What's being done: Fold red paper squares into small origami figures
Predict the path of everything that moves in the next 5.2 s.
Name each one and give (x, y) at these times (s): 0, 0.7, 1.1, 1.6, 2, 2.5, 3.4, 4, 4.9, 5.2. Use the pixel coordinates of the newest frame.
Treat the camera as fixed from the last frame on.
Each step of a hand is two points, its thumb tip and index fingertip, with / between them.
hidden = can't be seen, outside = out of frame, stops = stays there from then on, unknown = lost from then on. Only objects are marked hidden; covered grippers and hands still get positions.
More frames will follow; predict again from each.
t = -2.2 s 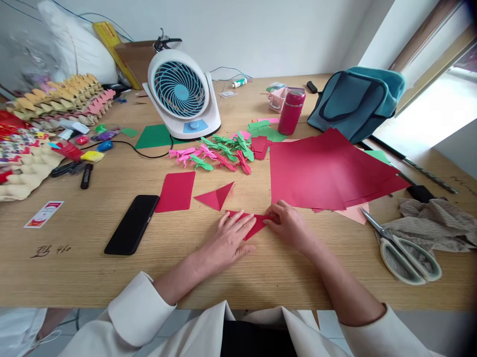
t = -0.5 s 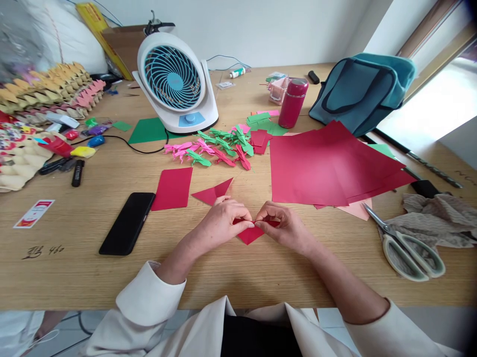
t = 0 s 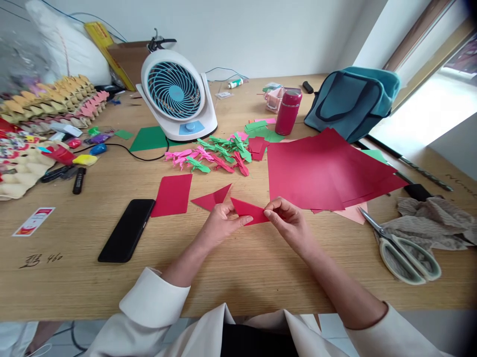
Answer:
red folded origami paper: (248, 211) (250, 224) (248, 216) (245, 212) (244, 211) (248, 208) (260, 195) (248, 231) (256, 226) (256, 225)
left hand: (254, 218)/(253, 212) (255, 222)/(254, 224) (257, 223)/(254, 224) (251, 217)/(250, 212) (248, 217)/(249, 211) (249, 218)/(244, 219) (231, 206)/(229, 212) (219, 197)/(224, 198) (248, 236)/(255, 228) (244, 230)/(252, 222)
right hand: (265, 211)/(267, 216) (259, 225)/(259, 227) (258, 222)/(262, 226) (260, 215)/(268, 223) (260, 215)/(265, 220) (265, 207)/(269, 215) (277, 199)/(277, 205) (260, 223)/(259, 226) (263, 215)/(264, 207) (262, 216)/(263, 213)

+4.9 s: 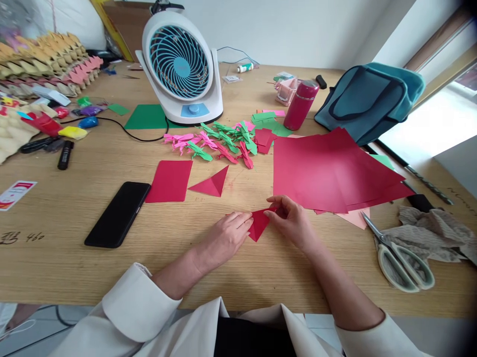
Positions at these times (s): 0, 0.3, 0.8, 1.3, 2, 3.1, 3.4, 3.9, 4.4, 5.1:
left hand: (249, 231)/(256, 224) (245, 224)/(253, 217) (243, 223)/(251, 218) (242, 222)/(251, 217) (242, 221)/(250, 216) (244, 219)/(253, 214) (244, 219)/(253, 214) (245, 220)/(253, 215) (244, 220)/(252, 215) (245, 221)/(255, 214)
right hand: (266, 211)/(267, 203) (265, 212)/(266, 209) (263, 213)/(267, 202) (263, 214)/(262, 212) (264, 221)/(256, 218) (269, 233)/(251, 222) stops

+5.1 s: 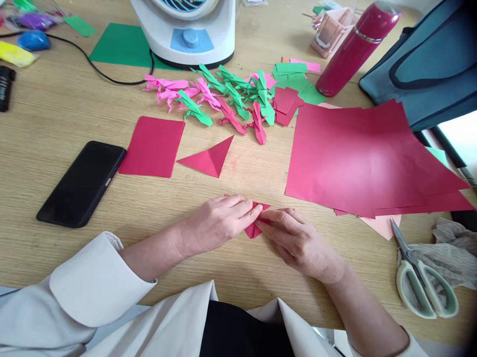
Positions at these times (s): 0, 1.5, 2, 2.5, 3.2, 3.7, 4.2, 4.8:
left hand: (246, 216)/(261, 207) (245, 218)/(260, 208) (245, 221)/(257, 214) (245, 221)/(259, 214) (243, 222)/(261, 217) stops
right hand: (274, 236)/(253, 223) (273, 235)/(254, 223) (272, 233)/(254, 223) (273, 233)/(255, 224) (274, 236)/(255, 224) (274, 234)/(258, 222) (269, 230)/(256, 213) (273, 231)/(256, 218)

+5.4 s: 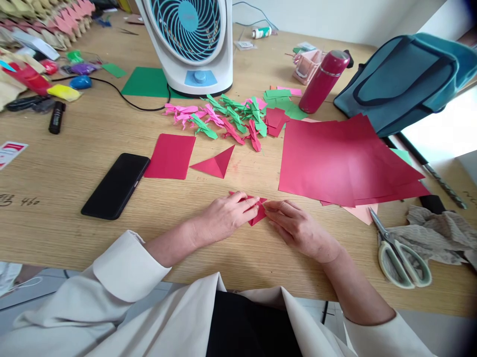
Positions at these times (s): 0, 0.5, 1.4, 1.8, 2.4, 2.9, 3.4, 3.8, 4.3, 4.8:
left hand: (244, 214)/(258, 208) (243, 217)/(262, 208) (249, 231)/(261, 211) (248, 204)/(251, 189) (251, 202)/(246, 197) (253, 188)/(242, 201) (253, 200)/(248, 202) (254, 204)/(254, 204) (257, 202)/(262, 199) (256, 200)/(260, 198)

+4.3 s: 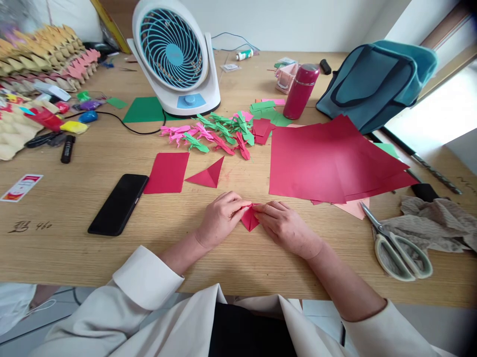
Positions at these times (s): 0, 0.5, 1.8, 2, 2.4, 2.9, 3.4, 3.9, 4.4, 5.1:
left hand: (247, 207)/(253, 203) (246, 205)/(251, 203) (243, 203)/(249, 200) (243, 203)/(249, 200) (242, 201)/(249, 201) (244, 202)/(247, 199) (240, 197)/(248, 199) (245, 206)/(245, 209) (245, 215)/(253, 210) (242, 219)/(255, 216)

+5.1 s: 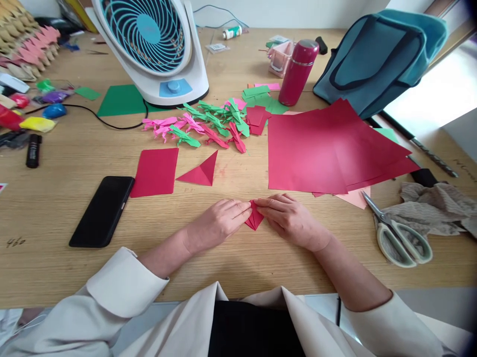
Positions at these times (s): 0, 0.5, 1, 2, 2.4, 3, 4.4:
left hand: (242, 219)/(255, 214) (238, 221)/(257, 215) (239, 221)/(254, 214) (234, 214)/(250, 205) (237, 219)/(253, 208) (237, 218)/(251, 206) (217, 225)/(242, 214)
right hand: (266, 216)/(254, 213) (266, 218)/(254, 214) (266, 225)/(253, 219) (265, 233)/(254, 230) stops

